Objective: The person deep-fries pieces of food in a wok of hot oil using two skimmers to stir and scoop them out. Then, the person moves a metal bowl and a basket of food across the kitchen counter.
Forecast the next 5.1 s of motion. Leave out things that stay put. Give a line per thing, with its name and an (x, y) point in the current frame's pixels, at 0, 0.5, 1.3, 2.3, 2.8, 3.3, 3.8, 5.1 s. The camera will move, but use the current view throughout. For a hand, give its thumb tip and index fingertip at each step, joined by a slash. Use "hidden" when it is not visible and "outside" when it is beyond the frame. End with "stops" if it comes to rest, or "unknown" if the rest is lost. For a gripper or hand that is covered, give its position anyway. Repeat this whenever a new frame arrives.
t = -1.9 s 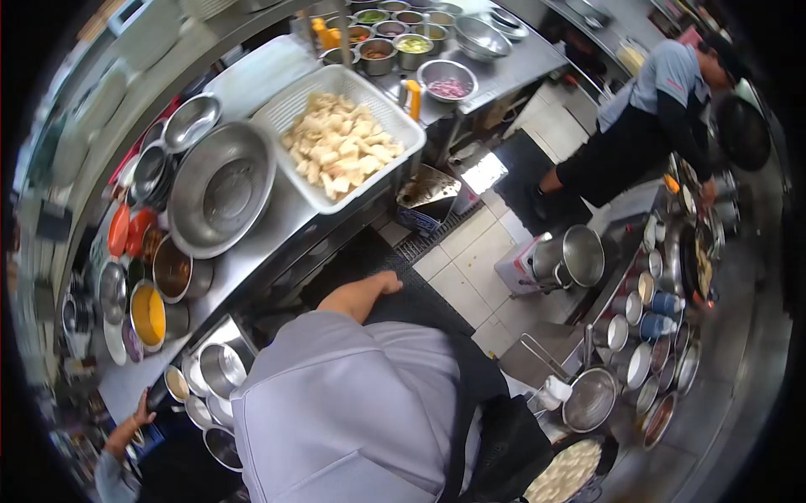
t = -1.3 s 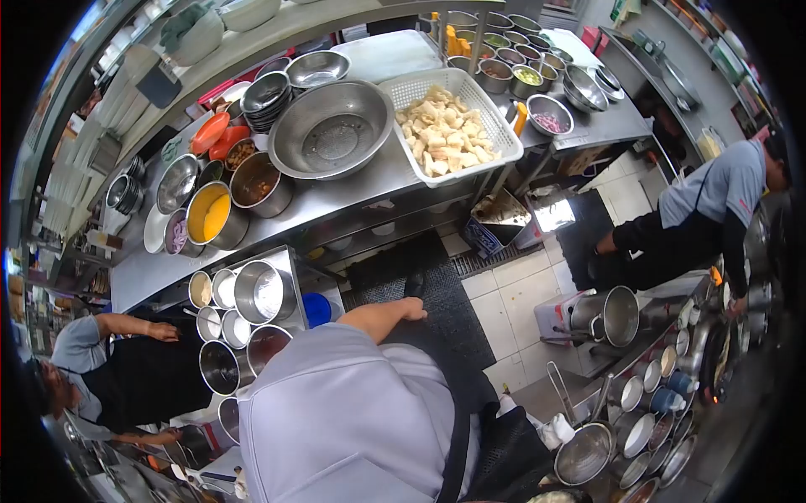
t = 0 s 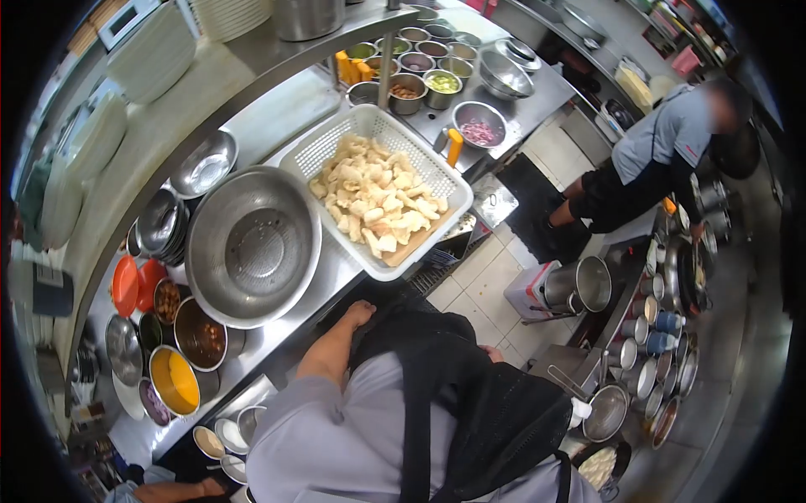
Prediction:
wire mesh skimmer: (604, 412) (604, 412) (604, 412) (604, 412) (604, 412) (604, 412) (604, 412) outside
left hand: (376, 307)/(372, 308) (371, 320)/(371, 319) (417, 291)/(408, 298) (452, 359)/(444, 361) (471, 361)/(463, 358) (459, 337)/(452, 332) (498, 305)/(491, 298) (598, 344)/(601, 337)
right hand: (475, 349)/(475, 345) (477, 333)/(478, 330) (481, 371)/(480, 370) (456, 439)/(453, 437) (443, 442)/(440, 439) (459, 432)/(456, 429) (509, 394)/(504, 394) outside

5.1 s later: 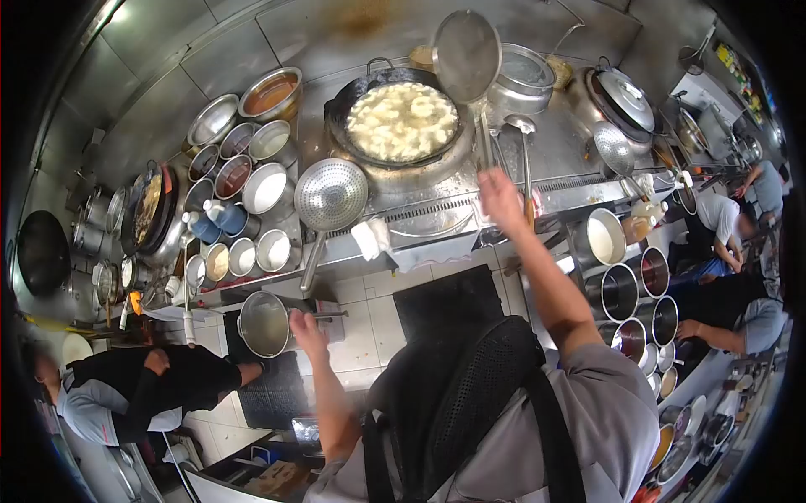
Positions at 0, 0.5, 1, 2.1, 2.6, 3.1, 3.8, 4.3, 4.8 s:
wire mesh skimmer: (467, 58) (478, 83) (430, 90) (401, 136) (413, 90) (399, 102) (420, 93) (398, 94) (383, 112)
perforated steel skimmer: (331, 194) (331, 193) (332, 192) (334, 196) (328, 196) (321, 193) (308, 183) (304, 186) (299, 186)
left hand: (309, 313)/(298, 309) (320, 269)/(305, 270) (325, 269)/(312, 271) (351, 246)/(355, 251) (353, 245)/(351, 249) (359, 256)/(347, 255) (374, 244)/(356, 246) (370, 251)/(353, 251) (362, 252)/(344, 251)
right hand: (482, 175)/(483, 181) (508, 136)/(508, 137) (493, 146)/(492, 155) (511, 157)/(499, 143) (515, 155)/(510, 161) (476, 158)/(478, 159) (469, 132)/(461, 136) (477, 148)/(474, 154) (476, 165)/(475, 170)

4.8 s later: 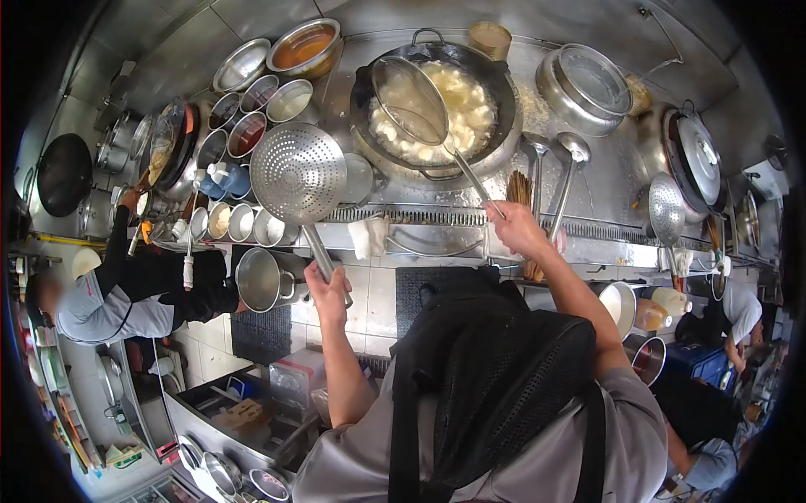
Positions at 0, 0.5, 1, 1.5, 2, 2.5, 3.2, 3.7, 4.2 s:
wire mesh skimmer: (411, 102) (424, 95) (465, 89) (456, 85) (478, 49) (446, 83) (417, 93) (393, 140) (436, 105)
perforated steel skimmer: (298, 172) (306, 146) (380, 37) (579, 60) outside (312, 173) (322, 182) (323, 184) (308, 171)
left hand: (340, 268)/(324, 261) (347, 250)/(328, 243) (390, 163)/(364, 144) (535, 95)/(535, 76) (417, 134)/(383, 103) (338, 256)/(321, 247) (345, 255)/(334, 247) (349, 254)/(338, 246) (339, 263)/(321, 251)
right hand: (490, 211)/(489, 213) (504, 209)/(500, 204) (515, 187)/(511, 187) (521, 200)/(515, 183) (534, 165)/(528, 157) (501, 149)/(489, 153) (505, 207)/(504, 203) (511, 237)/(508, 228) (507, 214)/(506, 208)

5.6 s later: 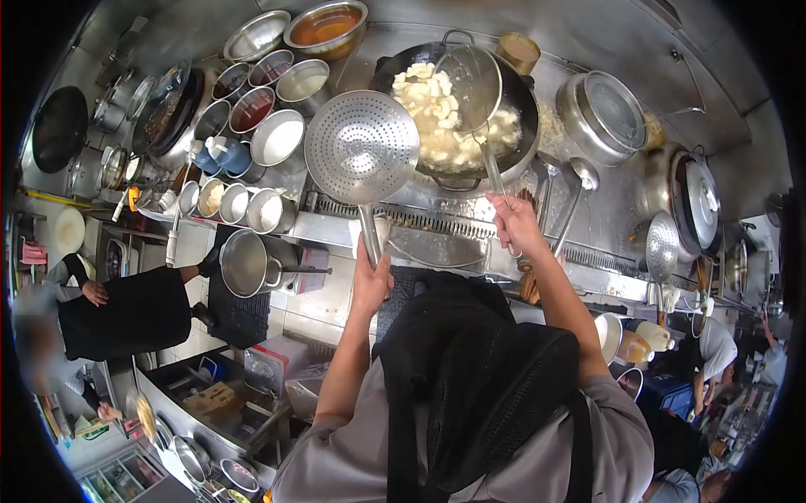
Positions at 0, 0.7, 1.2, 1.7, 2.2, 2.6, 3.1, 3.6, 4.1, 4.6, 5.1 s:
wire mesh skimmer: (469, 88) (434, 108) (430, 107) (458, 97) (474, 75) (509, 73) (472, 91) (463, 85) (467, 118) (461, 119) (519, 70)
right hand: (495, 198)/(486, 202) (509, 240)/(505, 239) (501, 226)/(501, 224) (518, 214)/(517, 212) (524, 197)/(524, 201) (533, 176)/(527, 181) (507, 186)/(495, 191) (526, 213)/(520, 216) (546, 256)/(542, 254) (538, 245)/(535, 238) (553, 196)/(554, 198)

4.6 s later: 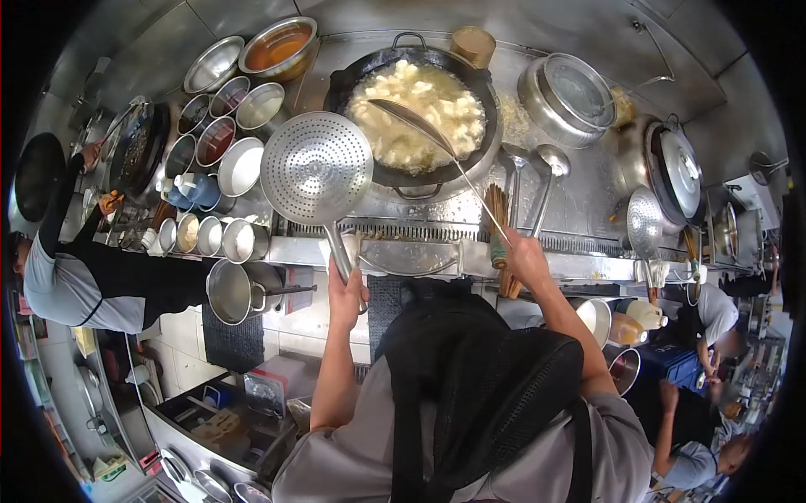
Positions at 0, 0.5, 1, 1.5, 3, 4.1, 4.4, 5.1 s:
wire mesh skimmer: (413, 126) (466, 66) (400, 67) (395, 75) (469, 75) (392, 102) (395, 107) (388, 138)
right hand: (508, 242)/(504, 235) (516, 190)/(519, 192) (477, 160)/(482, 168) (478, 213)/(474, 210) (510, 182)/(507, 185) (477, 228)/(478, 238) (485, 243)/(481, 252) (500, 232)/(499, 229)

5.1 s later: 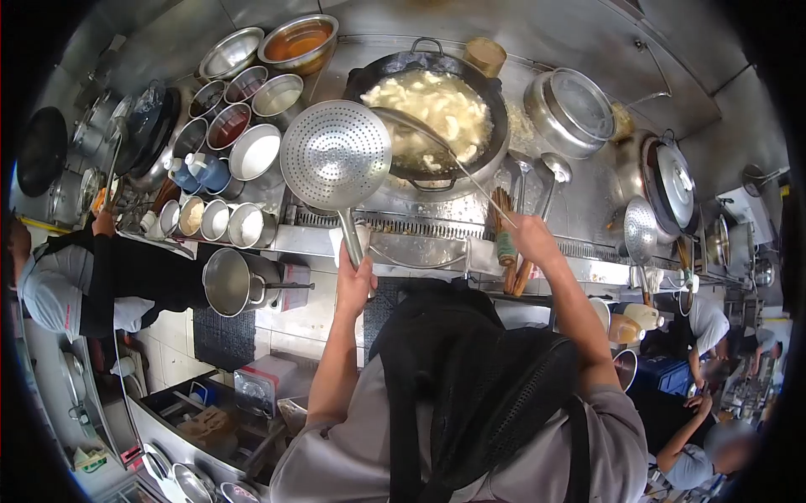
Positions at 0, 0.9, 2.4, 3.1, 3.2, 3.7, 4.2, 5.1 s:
wire mesh skimmer: (411, 130) (437, 90) (421, 88) (411, 89) (403, 93) (466, 65) (410, 96) (427, 136)
right hand: (513, 224)/(511, 223) (512, 196)/(513, 196) (490, 197)/(488, 203) (467, 196)/(462, 206) (479, 199)/(477, 209) (529, 173)/(534, 180) (492, 177)/(494, 172) (528, 243)/(524, 239)

